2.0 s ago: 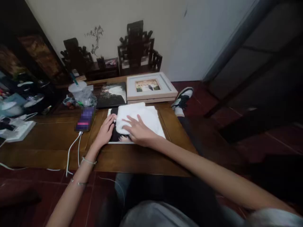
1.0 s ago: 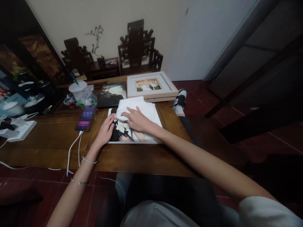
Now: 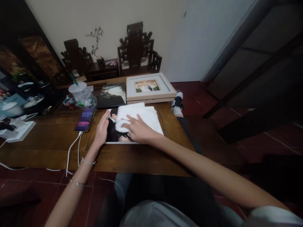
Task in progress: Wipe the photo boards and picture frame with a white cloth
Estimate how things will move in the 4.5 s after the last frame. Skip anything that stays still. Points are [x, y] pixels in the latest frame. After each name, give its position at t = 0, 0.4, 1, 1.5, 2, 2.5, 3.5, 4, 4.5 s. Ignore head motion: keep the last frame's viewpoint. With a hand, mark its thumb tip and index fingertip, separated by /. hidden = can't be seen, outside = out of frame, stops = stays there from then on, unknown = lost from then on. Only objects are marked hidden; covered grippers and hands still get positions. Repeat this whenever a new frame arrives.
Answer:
white cloth: [137, 119] [139, 138] [120, 109] [145, 110] [164, 144] [153, 107] [153, 126] [150, 117] [149, 122]
left hand: [108, 119]/[111, 112] [109, 120]/[112, 113] [116, 125]/[118, 119] stops
right hand: [130, 133]/[121, 128] [143, 159]/[128, 156] [118, 117]/[108, 114] [142, 117]/[132, 115] [175, 170]/[154, 164] [154, 112]/[147, 114] [159, 141]/[145, 139] [146, 132]/[135, 128] [152, 137]/[139, 134]

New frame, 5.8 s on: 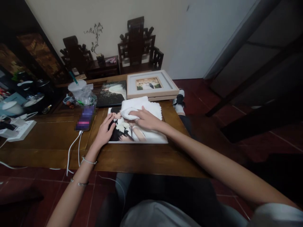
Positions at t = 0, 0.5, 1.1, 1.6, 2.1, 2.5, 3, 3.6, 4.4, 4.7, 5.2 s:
white cloth: [141, 110] [143, 140] [136, 112] [144, 141] [133, 117] [136, 141] [136, 108] [149, 108] [154, 114] [150, 104] [163, 141]
left hand: [115, 123]/[117, 115] [115, 123]/[117, 116] [114, 123]/[117, 115] [114, 123]/[117, 116] [111, 119]/[114, 113] [109, 119]/[112, 111] [117, 124]/[119, 117] stops
right hand: [138, 120]/[127, 120] [155, 164]/[135, 161] [130, 124]/[121, 118] [152, 165]/[134, 161] [127, 132]/[118, 126] [144, 163]/[127, 165] [135, 118]/[126, 116] [147, 117]/[136, 116] [156, 124]/[144, 123] [151, 111]/[143, 112] [173, 165]/[154, 161]

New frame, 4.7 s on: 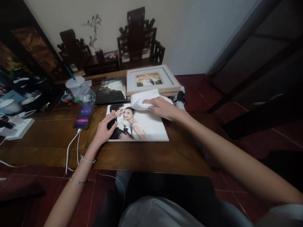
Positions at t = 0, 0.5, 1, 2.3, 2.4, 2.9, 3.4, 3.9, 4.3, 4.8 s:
white cloth: [150, 101] [163, 138] [152, 105] [153, 108] [155, 113] [156, 125] [150, 102] [154, 138] [140, 106] [143, 131]
right hand: [151, 108]/[142, 109] [172, 163]/[153, 159] [153, 116]/[142, 114] [152, 120]/[141, 116] [155, 129]/[143, 125] [163, 139]/[150, 139] [150, 109]/[142, 110] [162, 158]/[147, 157] [140, 113]/[131, 115] [143, 152]/[128, 148]

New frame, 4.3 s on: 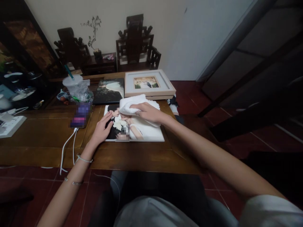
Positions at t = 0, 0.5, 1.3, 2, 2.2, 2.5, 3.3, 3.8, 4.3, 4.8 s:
white cloth: [138, 107] [141, 131] [131, 108] [139, 124] [135, 114] [123, 126] [121, 103] [138, 105] [153, 123] [148, 104]
left hand: [113, 121]/[115, 113] [113, 121]/[114, 113] [111, 121]/[115, 114] [111, 121]/[115, 114] [109, 117]/[112, 111] [99, 114]/[105, 107] [113, 122]/[115, 115] [113, 123]/[115, 114] [113, 124]/[115, 114] [115, 122]/[116, 113]
right hand: [138, 113]/[129, 115] [140, 152]/[125, 147] [126, 119]/[118, 116] [138, 138]/[128, 139] [127, 125]/[119, 121] [123, 145]/[111, 144] [126, 116]/[113, 111] [137, 115]/[127, 114] [163, 139]/[145, 136] [151, 115]/[138, 111]

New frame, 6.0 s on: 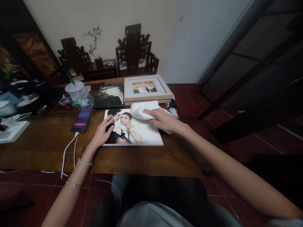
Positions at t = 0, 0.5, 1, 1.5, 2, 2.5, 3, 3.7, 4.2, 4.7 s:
white cloth: [149, 112] [155, 131] [148, 114] [152, 126] [149, 127] [144, 112] [145, 139] [142, 123] [138, 125] [137, 130]
right hand: [154, 121]/[142, 119] [161, 151]/[141, 147] [154, 124]/[139, 123] [157, 143]/[140, 141] [161, 139]/[146, 143] [146, 122]/[133, 121] [153, 158]/[135, 155] [144, 139]/[130, 137] [141, 138]/[131, 139] [136, 147]/[123, 143]

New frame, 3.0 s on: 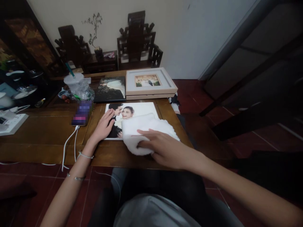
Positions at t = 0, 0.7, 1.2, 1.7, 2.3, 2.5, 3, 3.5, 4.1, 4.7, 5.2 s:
white cloth: [147, 133] [144, 117] [139, 119] [139, 124] [143, 113] [127, 118] [142, 121] [122, 103] [150, 104] [150, 112] [151, 104]
left hand: [114, 119]/[117, 111] [115, 120]/[117, 111] [116, 119]/[118, 111] [114, 118]/[116, 111] [115, 117]/[117, 110] [103, 111]/[110, 105] [116, 120]/[115, 109] [115, 120]/[118, 115] [116, 120]/[119, 112] stops
right hand: [155, 152]/[137, 149] [145, 134]/[131, 131] [142, 132]/[132, 133] [137, 141]/[123, 137] [138, 124]/[128, 119] [123, 134]/[114, 131] [153, 132]/[144, 136] [119, 112]/[110, 113] [153, 117]/[141, 114] [158, 124]/[147, 125] [154, 113]/[144, 112]

